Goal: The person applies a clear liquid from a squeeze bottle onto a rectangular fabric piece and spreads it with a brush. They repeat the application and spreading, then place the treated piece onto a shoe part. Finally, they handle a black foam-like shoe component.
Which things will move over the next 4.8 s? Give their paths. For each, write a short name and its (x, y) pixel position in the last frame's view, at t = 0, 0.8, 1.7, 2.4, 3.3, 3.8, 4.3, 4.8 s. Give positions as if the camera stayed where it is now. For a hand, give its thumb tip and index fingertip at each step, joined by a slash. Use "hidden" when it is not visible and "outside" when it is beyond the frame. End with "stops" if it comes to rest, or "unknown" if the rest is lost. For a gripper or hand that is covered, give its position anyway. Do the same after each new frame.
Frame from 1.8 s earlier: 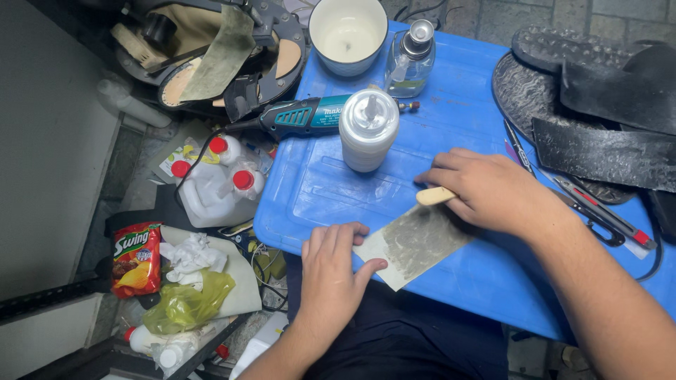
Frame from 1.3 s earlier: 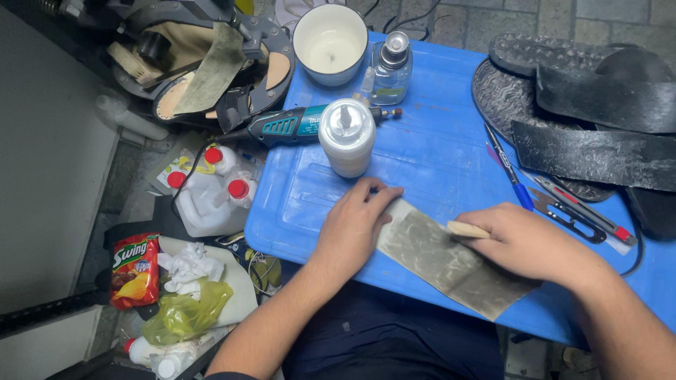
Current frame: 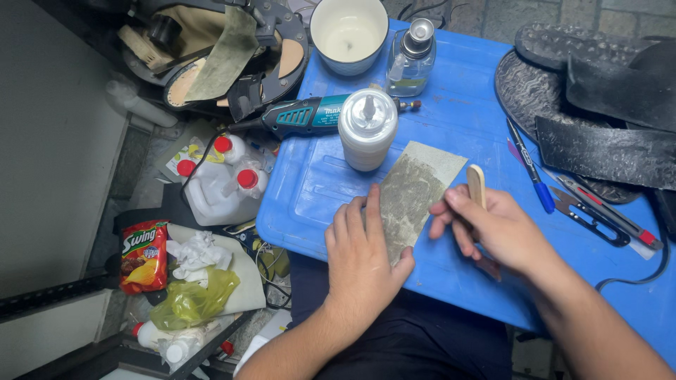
gray-green rectangular fabric strip: (404, 206) (431, 187) (410, 195) stops
flat wooden-handled brush: (476, 195) (377, 204) (592, 146) (536, 156) (536, 148) (559, 142) (572, 146) (573, 176)
translucent white squeeze bottle: (367, 132) (367, 132) (588, 95) (529, 113) (526, 109) (550, 98) (569, 99) (571, 123)
left hand: (406, 253)/(370, 187) (380, 239)/(352, 192) (411, 239)/(381, 164) (413, 239)/(385, 163) (412, 239)/(385, 162) (412, 238)/(392, 165) (413, 238)/(391, 171) (413, 239)/(391, 160)
right hand: (454, 191)/(435, 214) (417, 146)/(323, 150) (550, 128)/(571, 102) (482, 145)/(508, 118) (484, 137)/(504, 111) (529, 107)/(534, 103) (543, 118)/(538, 95) (505, 153)/(568, 91)

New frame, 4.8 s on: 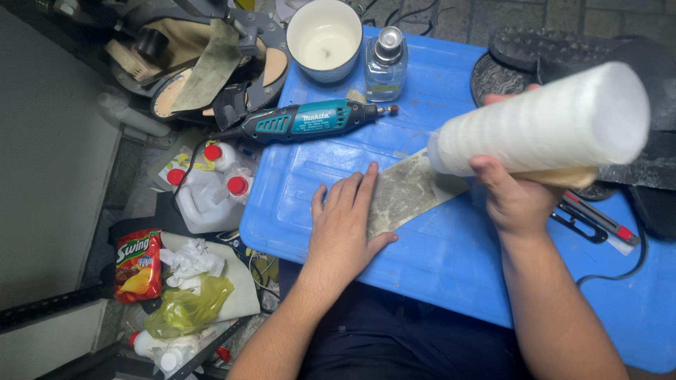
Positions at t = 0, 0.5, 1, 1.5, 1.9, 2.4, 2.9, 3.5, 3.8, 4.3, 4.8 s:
flat wooden-handled brush: (544, 177) (523, 153) (530, 148) (521, 124) (533, 119) (517, 125) (514, 127) (515, 126) (518, 132) (549, 157) (560, 161)
translucent white squeeze bottle: (537, 125) (511, 107) (517, 103) (499, 82) (513, 78) (493, 88) (492, 89) (488, 92) (487, 102) (529, 118) (545, 122)
left hand: (396, 243)/(370, 166) (400, 241)/(367, 167) (398, 241)/(373, 172) (400, 243)/(388, 164) (395, 240)/(407, 161) (397, 242)/(409, 164) (397, 240)/(407, 164) (397, 239)/(406, 166) (398, 240)/(403, 173) (397, 238)/(397, 178) (396, 240)/(397, 179)
right hand: (474, 156)/(536, 91) (458, 137)/(490, 104) (462, 141)/(508, 94) (450, 122)/(474, 95) (466, 110)/(489, 90) (446, 117)/(465, 99) (442, 124)/(466, 97) (443, 121)/(463, 98) (444, 129)/(462, 107) (485, 133)/(510, 119) (517, 131)/(526, 126)

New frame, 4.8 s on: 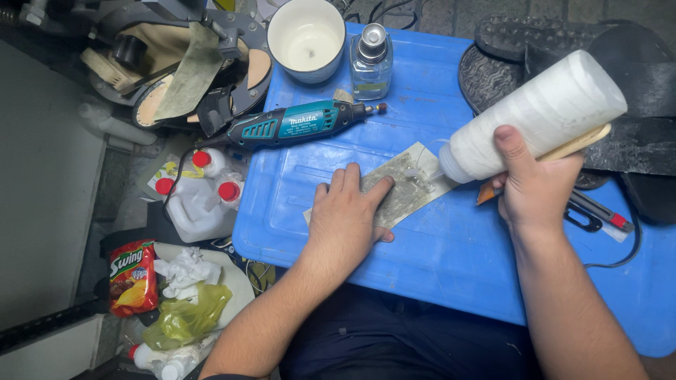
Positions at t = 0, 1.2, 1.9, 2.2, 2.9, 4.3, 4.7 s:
gray-green rectangular fabric strip: (391, 196) (386, 202) (389, 206) (388, 204) (385, 205) stops
flat wooden-handled brush: (549, 155) (466, 150) (467, 163) (492, 158) (489, 180) (461, 152) (447, 146)
translucent white squeeze bottle: (531, 117) (468, 91) (453, 72) stops
left hand: (392, 242)/(389, 180) (394, 240)/(382, 183) (388, 249)/(394, 194) (390, 248)/(393, 191) (388, 249)/(391, 192) stops
right hand: (504, 127)/(514, 120) (492, 89)/(444, 84) (491, 117)/(453, 125) (501, 149)/(475, 155) (475, 174)/(476, 171) (449, 151)/(453, 151) (438, 139)/(442, 139)

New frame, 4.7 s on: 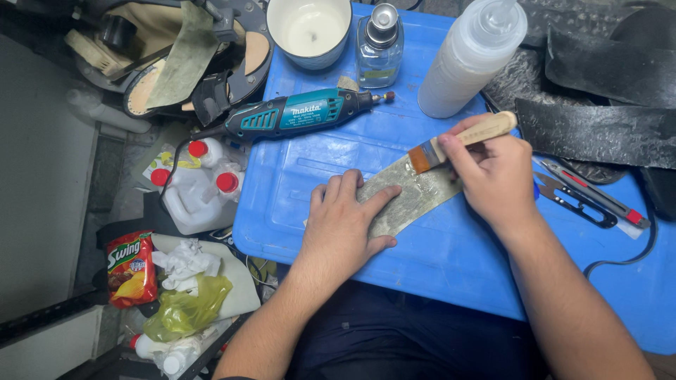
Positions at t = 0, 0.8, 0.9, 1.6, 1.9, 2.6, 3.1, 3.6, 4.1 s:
flat wooden-handled brush: (462, 140) (443, 173) (457, 162) (417, 194) (444, 187) (448, 208) (460, 201) (444, 242) (445, 181)
left hand: (395, 247)/(398, 187) (395, 244)/(385, 177) (396, 241)/(367, 174) (392, 244)/(360, 192) (391, 245)/(361, 195) (393, 245)/(361, 203) (392, 246)/(360, 211) (391, 261)/(361, 218) (389, 261)/(361, 220)
right hand: (453, 132)/(456, 132) (427, 175)/(426, 171) (443, 160)/(440, 157) (404, 194)/(404, 185) (420, 197)/(426, 185) (432, 212)/(439, 203) (436, 199)/(445, 189) (432, 257)/(425, 242) (437, 185)/(440, 170)

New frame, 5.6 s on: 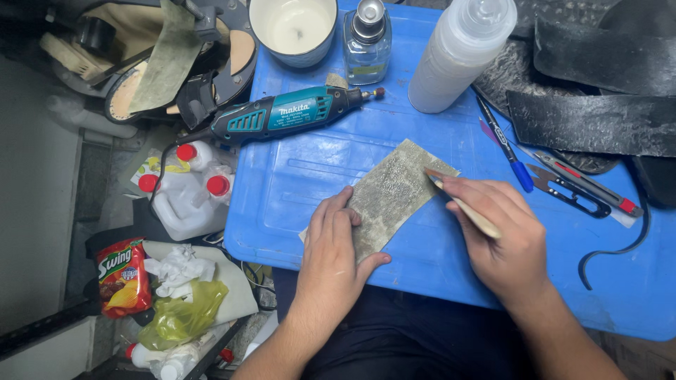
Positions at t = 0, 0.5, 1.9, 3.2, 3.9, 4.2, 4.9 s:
flat wooden-handled brush: (459, 203) (401, 192) (404, 195) (506, 136) (497, 136) (451, 140) (440, 146)
right hand: (445, 207)/(446, 186) (409, 209)/(401, 194) (400, 203)/(397, 193) (485, 137)/(482, 130) (486, 133)/(487, 127) (444, 140)/(446, 132) (431, 148)/(432, 132)

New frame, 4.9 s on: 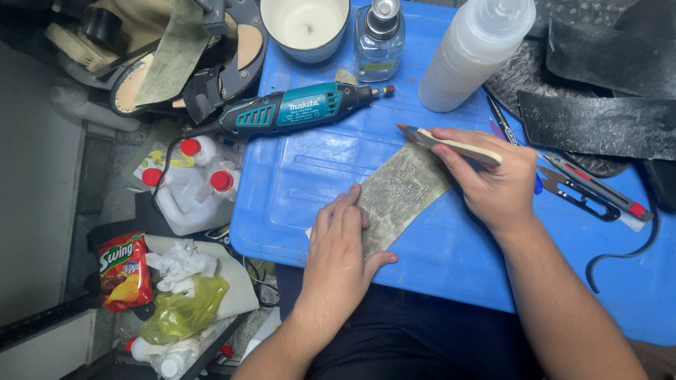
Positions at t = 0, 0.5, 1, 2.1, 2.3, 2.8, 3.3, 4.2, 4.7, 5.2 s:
gray-green rectangular fabric strip: (388, 197) (387, 195) (388, 196) (412, 207) (410, 204) (409, 205) (410, 204) (412, 205) (411, 207) (405, 208)
flat wooden-handled brush: (449, 146) (451, 146) (458, 141) (570, 126) (512, 163) (539, 177) (490, 177) (510, 158) (425, 197) (459, 183)
left hand: (395, 260)/(365, 222) (395, 260)/(364, 219) (397, 260)/(364, 220) (391, 274)/(376, 218) (391, 273)/(385, 215) (391, 275)/(385, 221) (390, 272)/(385, 220) (391, 273)/(386, 222) (388, 273)/(383, 221) (388, 272)/(364, 231)
right hand: (440, 148)/(442, 132) (441, 150)/(443, 133) (449, 147)/(453, 134) (547, 119)/(542, 113) (498, 162)/(499, 153) (517, 181)/(522, 175) (476, 174)/(478, 165) (477, 158)/(481, 154) (426, 197)/(427, 185) (440, 180)/(443, 179)

